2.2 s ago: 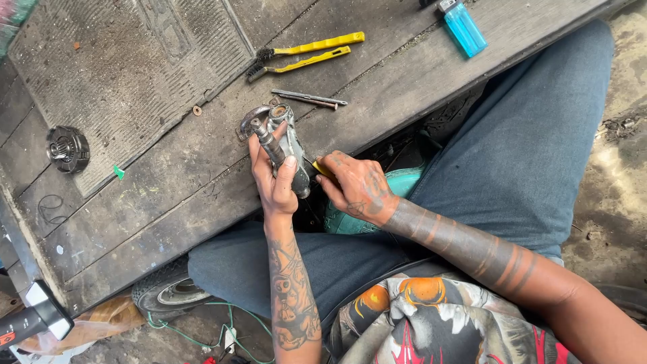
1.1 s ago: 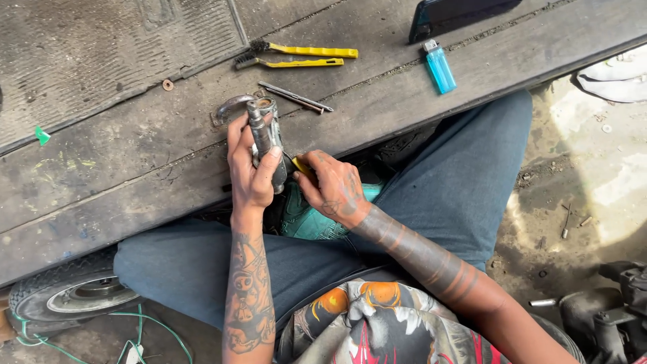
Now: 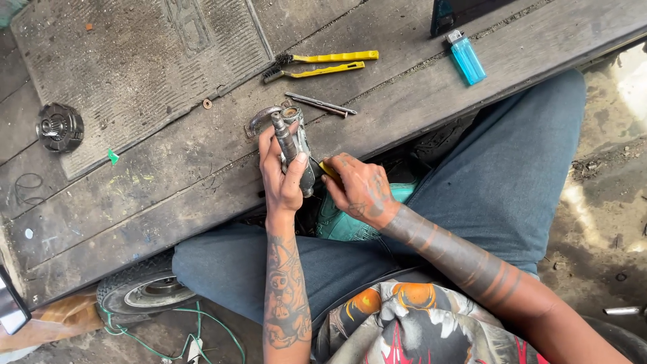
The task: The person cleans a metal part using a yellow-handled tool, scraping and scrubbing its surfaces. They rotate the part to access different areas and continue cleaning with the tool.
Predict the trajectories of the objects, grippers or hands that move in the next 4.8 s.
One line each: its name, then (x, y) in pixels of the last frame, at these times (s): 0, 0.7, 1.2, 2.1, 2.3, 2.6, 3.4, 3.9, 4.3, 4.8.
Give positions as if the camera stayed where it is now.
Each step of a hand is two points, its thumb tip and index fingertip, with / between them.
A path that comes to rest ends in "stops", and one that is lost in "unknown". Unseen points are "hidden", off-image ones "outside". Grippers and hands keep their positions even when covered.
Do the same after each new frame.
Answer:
silver metal hub arm with axle shaft: (293, 148) (294, 148) (295, 151) (295, 148) (296, 147) (296, 147) (295, 148) (295, 147) (296, 146) (293, 169)
yellow utility knife: (328, 170) (328, 170) (327, 169) (392, 138) (397, 136) (397, 138) (395, 136) (398, 131) (399, 138) (340, 158)
left hand: (302, 155)/(295, 123) (304, 157)/(296, 122) (307, 156)/(298, 126) (306, 156)/(299, 125) (304, 157)/(297, 125) (304, 157)/(297, 125) (303, 158)/(296, 126) (303, 156)/(295, 125) (303, 156)/(297, 125) (280, 162)/(273, 136)
right hand: (324, 178)/(329, 171) (326, 178)/(330, 172) (327, 175)/(328, 170) (334, 161)/(327, 152) (335, 161)/(327, 153) (334, 158)/(326, 150) (334, 160)/(328, 152) (336, 156)/(331, 148) (334, 158)/(328, 150) (344, 161)/(334, 151)

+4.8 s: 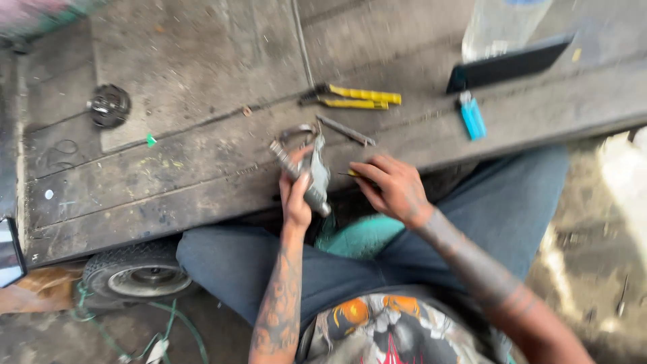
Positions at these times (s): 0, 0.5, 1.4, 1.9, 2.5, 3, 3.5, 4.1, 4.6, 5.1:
silver metal hub arm with axle shaft: (313, 176) outside outside outside (249, 289) (340, 159) (324, 154) (279, 194) stops
yellow utility knife: (356, 175) (431, 300) outside outside (416, 257) (442, 204) (425, 165) (389, 145) (354, 151) (244, 168)
left hand: (305, 168)/(302, 146) (225, 337)/(266, 260) outside outside (297, 278)/(271, 236) (361, 162)/(345, 141) (348, 163)/(345, 146) (231, 194)/(211, 180) (234, 195)/(214, 179) (238, 194)/(218, 180)
right hand: (358, 178)/(351, 168) (444, 277)/(427, 251) outside outside (410, 250)/(412, 230) (431, 188)/(432, 171) (416, 149)/(412, 142) (381, 134)/(381, 122) (349, 150)/(349, 131) (241, 174)/(238, 154)

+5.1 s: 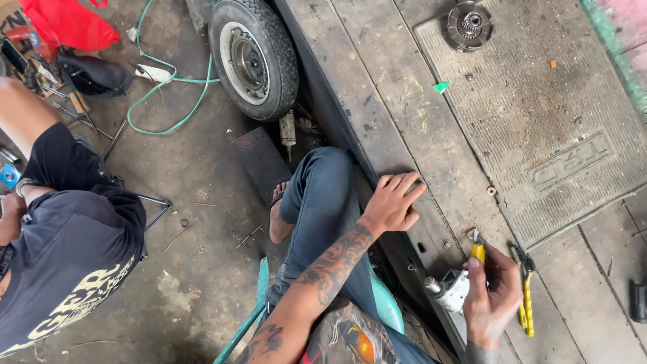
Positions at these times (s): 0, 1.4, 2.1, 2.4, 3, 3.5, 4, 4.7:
silver metal hub arm with axle shaft: (453, 289) (453, 289) (453, 289) (453, 289) (465, 303) (468, 298) stops
yellow utility knife: (478, 258) (409, 286) (481, 357) outside (459, 329) (499, 355) (506, 348) (505, 348)
left hand: (413, 208)/(424, 187) (238, 242)/(239, 226) (386, 241)/(401, 231) (432, 315)/(463, 268) (431, 314)/(465, 269) stops
right hand: (475, 261)/(488, 246) (405, 290)/(407, 268) (505, 361)/(510, 354) outside (460, 337)/(462, 323) (462, 314)/(463, 316) (460, 303)/(465, 308) (459, 302)/(461, 311)

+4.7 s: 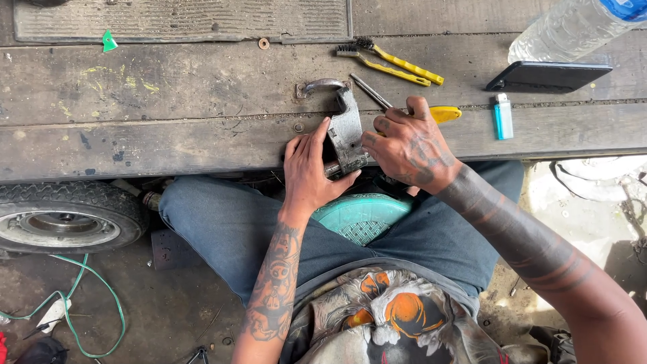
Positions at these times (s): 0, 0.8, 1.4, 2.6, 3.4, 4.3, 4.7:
yellow utility knife: (435, 116) (437, 121) (440, 127) (437, 134) (441, 132) (433, 129) (410, 99)
right hand: (366, 141)/(378, 143) (366, 139)/(376, 143) (364, 140)/(376, 144) (364, 149)/(374, 150) (367, 144)/(377, 147) (359, 151)/(372, 152) (340, 130)/(349, 127)

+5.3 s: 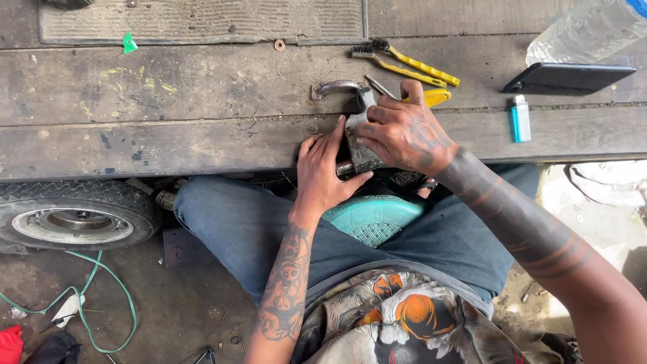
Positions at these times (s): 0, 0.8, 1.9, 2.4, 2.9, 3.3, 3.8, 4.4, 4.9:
yellow utility knife: (429, 99) (433, 96) (428, 108) (433, 102) (431, 103) (433, 102) (432, 137) (451, 131) (439, 98)
right hand: (356, 136)/(370, 135) (358, 130)/(371, 127) (357, 145)/(371, 143) (360, 134)/(375, 134) (357, 138)/(369, 137) (361, 135)/(370, 134) (418, 138)/(417, 133) (377, 136)/(375, 123) (361, 122)/(364, 117)

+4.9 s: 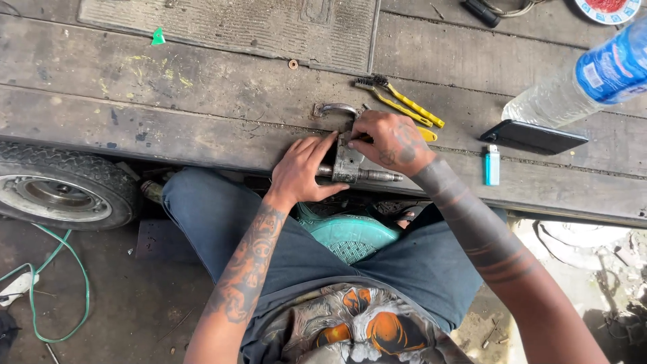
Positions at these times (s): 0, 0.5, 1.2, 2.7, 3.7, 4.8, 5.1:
silver metal hub arm with axle shaft: (347, 159) (344, 160) (345, 159) (349, 154) (350, 159) (361, 166) (361, 162)
yellow utility knife: (423, 134) (415, 123) (416, 123) (422, 155) (417, 236) (393, 197) (394, 189)
left hand: (347, 189)/(337, 131) (349, 187)/(336, 133) (348, 186)/(336, 132) (347, 188)/(337, 132) (311, 174)/(317, 116) (364, 189)/(338, 156) (364, 186)/(337, 155)
right hand: (352, 144)/(356, 140) (350, 147)/(359, 145) (347, 145)/(359, 144) (354, 164)/(359, 162) (424, 195)/(415, 211) (383, 194)/(383, 183) (385, 183)/(384, 175)

